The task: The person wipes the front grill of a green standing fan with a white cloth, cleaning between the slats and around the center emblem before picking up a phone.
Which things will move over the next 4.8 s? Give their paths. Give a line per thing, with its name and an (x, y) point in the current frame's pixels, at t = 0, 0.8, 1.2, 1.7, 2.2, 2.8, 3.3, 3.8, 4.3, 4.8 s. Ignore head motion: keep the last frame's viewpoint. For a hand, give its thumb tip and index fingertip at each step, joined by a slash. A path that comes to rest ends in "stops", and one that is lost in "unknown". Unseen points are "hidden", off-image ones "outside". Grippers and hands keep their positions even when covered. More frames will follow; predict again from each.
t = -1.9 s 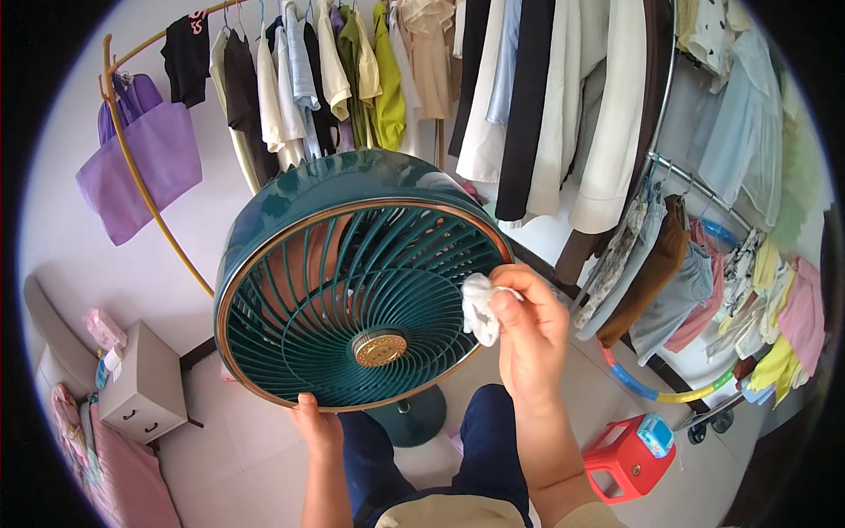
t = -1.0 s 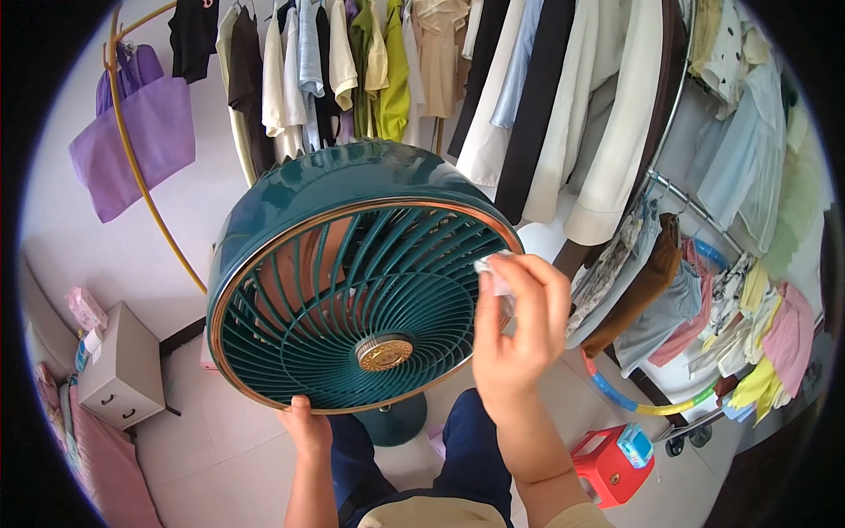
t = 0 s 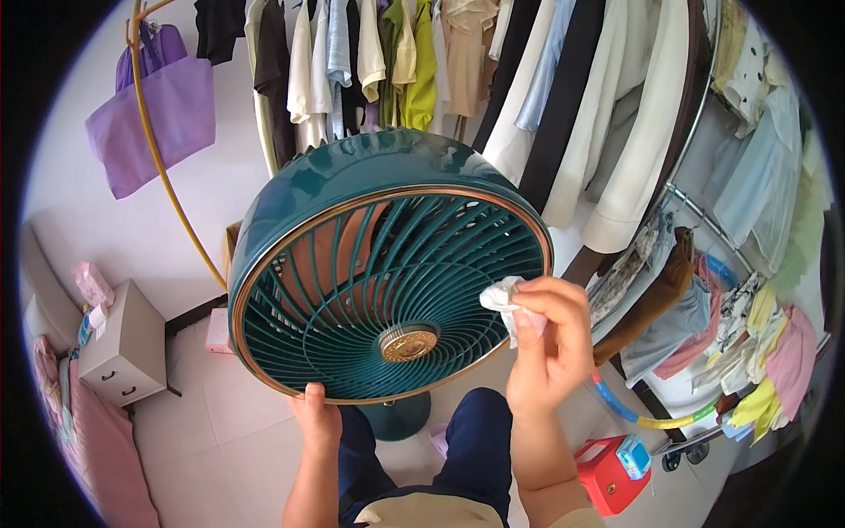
green standing fan: (388, 269) (396, 271) (400, 268) (397, 267) (390, 270) (378, 268) (362, 270) (354, 272) (352, 272) (344, 272)
white cloth: (510, 304) (436, 316) (437, 318) (457, 297) (480, 320) (513, 299) (480, 309) (498, 300) (518, 309) (524, 300)
left hand: (311, 387)/(289, 352) (313, 390)/(297, 354) (323, 390)/(299, 351) (318, 390)/(294, 352) (305, 389)/(301, 355) (301, 387)/(299, 354) (280, 388)/(289, 350) (280, 388)/(285, 349) (276, 389)/(282, 349) (266, 385)/(273, 346)
right hand: (519, 312)/(521, 296) (444, 328)/(442, 310) (437, 327)/(439, 310) (466, 303)/(467, 286) (488, 321)/(498, 307) (500, 321)/(504, 304) (442, 343)/(450, 318) (451, 346)/(469, 310) (501, 333)/(513, 312) (496, 327)/(510, 300)

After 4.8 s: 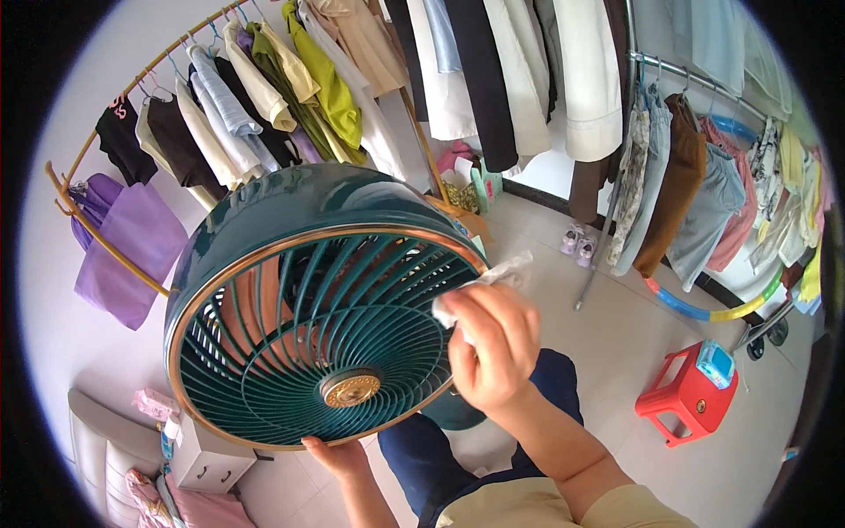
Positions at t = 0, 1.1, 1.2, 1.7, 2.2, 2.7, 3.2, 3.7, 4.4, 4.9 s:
green standing fan: (327, 309) (336, 303) (337, 300) (336, 301) (336, 302) (335, 303) (334, 304) (340, 302) (351, 298) (365, 292)
white cloth: (478, 285) (459, 356) (457, 359) (493, 334) (464, 329) (453, 325) (449, 326) (508, 334) (437, 338) (454, 339)
right hand: (459, 327)/(454, 295) (469, 364)/(460, 351) (467, 361)/(459, 348) (498, 335)/(498, 323) (467, 330)/(458, 314) (457, 329)/(449, 311) (455, 332)/(449, 310) (515, 333)/(507, 312) (433, 343)/(425, 323) (451, 334)/(440, 321)

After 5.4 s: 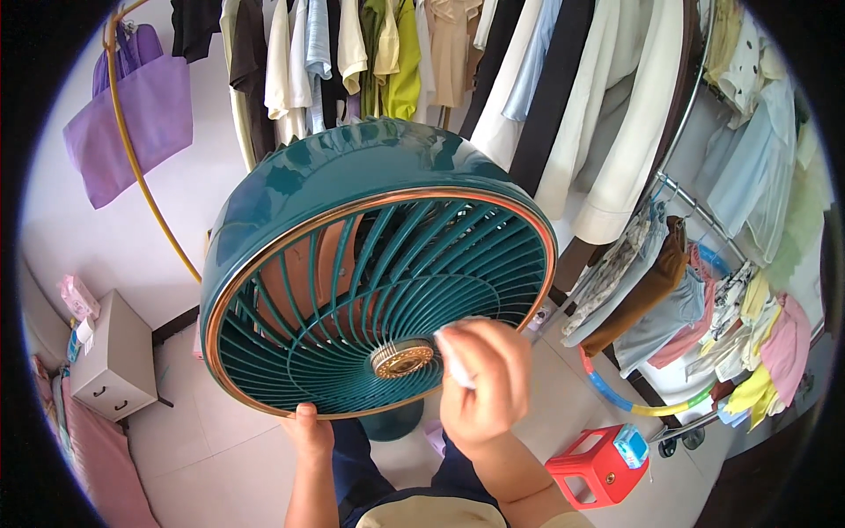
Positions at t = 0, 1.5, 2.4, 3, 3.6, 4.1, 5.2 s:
green standing fan: (376, 272) (364, 275) (358, 277) (350, 276) (347, 276) (351, 274) (371, 275)
white cloth: (454, 358) (448, 339) (450, 339) (479, 325) (443, 333) (515, 342) (494, 339)
left hand: (298, 407)/(283, 369) (291, 404)/(279, 363) (281, 406)/(280, 366) (274, 400)/(278, 365) (276, 397)/(279, 362) (280, 400)/(279, 365) (297, 407)/(282, 372)
right hand: (450, 346)/(455, 328) (444, 343)/(451, 325) (450, 339)/(454, 322) (480, 327)/(489, 311) (445, 343)/(444, 330) (540, 338)/(526, 324) (489, 331)/(498, 315)

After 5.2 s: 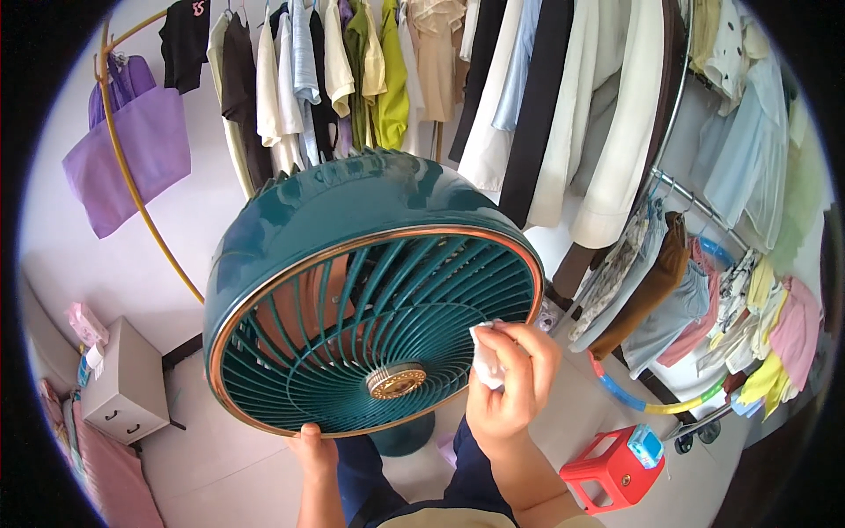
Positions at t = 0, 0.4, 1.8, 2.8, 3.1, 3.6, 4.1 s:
green standing fan: (371, 296) (369, 298) (356, 298) stops
white cloth: (486, 354) (467, 358) (435, 357) (431, 352) (499, 366) (473, 364) (475, 366)
left hand: (304, 427)/(290, 393) (300, 428)/(289, 390) (292, 424)/(285, 385) (293, 423)/(289, 383) (287, 418)/(288, 384) (287, 421)/(287, 384) (287, 426)/(286, 386)
right hand: (481, 346)/(487, 330) (469, 351)/(469, 344) (433, 355)/(448, 335) (433, 352)/(441, 336) (506, 369)/(503, 353) (466, 364)/(481, 346) (470, 360)/(479, 351)

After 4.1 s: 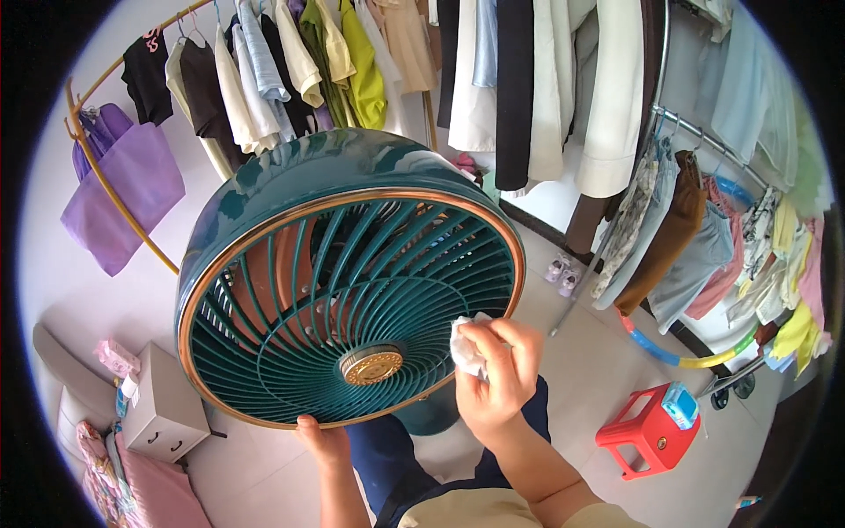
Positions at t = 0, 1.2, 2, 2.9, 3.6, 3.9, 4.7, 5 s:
green standing fan: (349, 281) (348, 283) (351, 281) (343, 283) (336, 285) (317, 287) stops
white cloth: (466, 346) (462, 341) (415, 355) (455, 340) (464, 343) (421, 364) (443, 361) (402, 368)
left hand: (297, 422)/(297, 381) (299, 419)/(299, 381) (305, 420)/(306, 381) (296, 419)/(297, 381) (290, 418)/(290, 379) (268, 413)/(276, 379) stops
right hand: (462, 339)/(467, 330) (457, 344)/(464, 322) (416, 354)/(417, 335) (453, 342)/(457, 321) (466, 348)/(471, 323) (429, 372)/(424, 347) (440, 368)/(444, 341) (401, 370)/(406, 349)

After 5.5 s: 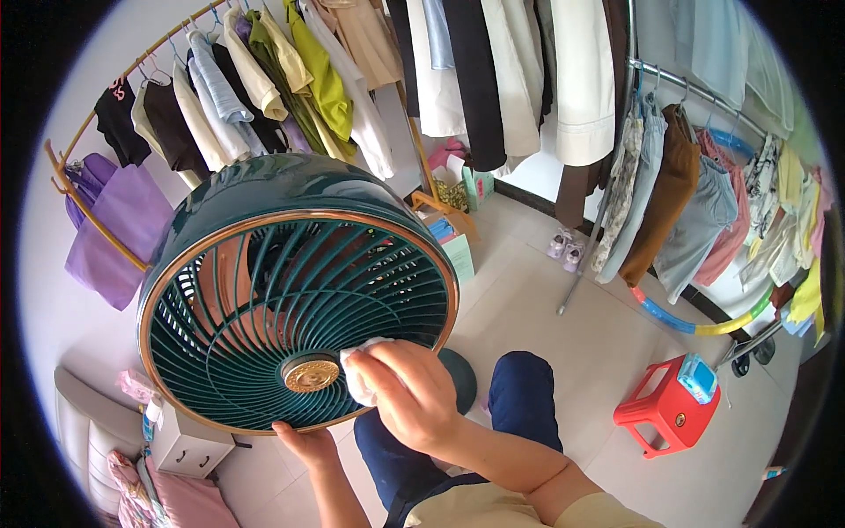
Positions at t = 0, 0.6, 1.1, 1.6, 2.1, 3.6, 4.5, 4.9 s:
green standing fan: (298, 297) (303, 294) (304, 294) (306, 293) (313, 287) (290, 296) (304, 289) (309, 287)
white cloth: (359, 374) (368, 370) (366, 370) (448, 359) (435, 371) (374, 372) (391, 369) (354, 377)
left hand: (266, 423)/(272, 390) (271, 424)/(277, 390) (272, 425)/(277, 392) (275, 428)/(275, 393) (282, 434)/(283, 394) (260, 426)/(265, 394) (276, 431)/(278, 395) (279, 429)/(282, 393)
right hand: (369, 376)/(358, 356) (378, 375)/(368, 353) (380, 374)/(366, 353) (457, 363)/(453, 340) (443, 373)/(439, 355) (381, 369)/(374, 352) (399, 363)/(391, 350) (370, 365)/(357, 350)

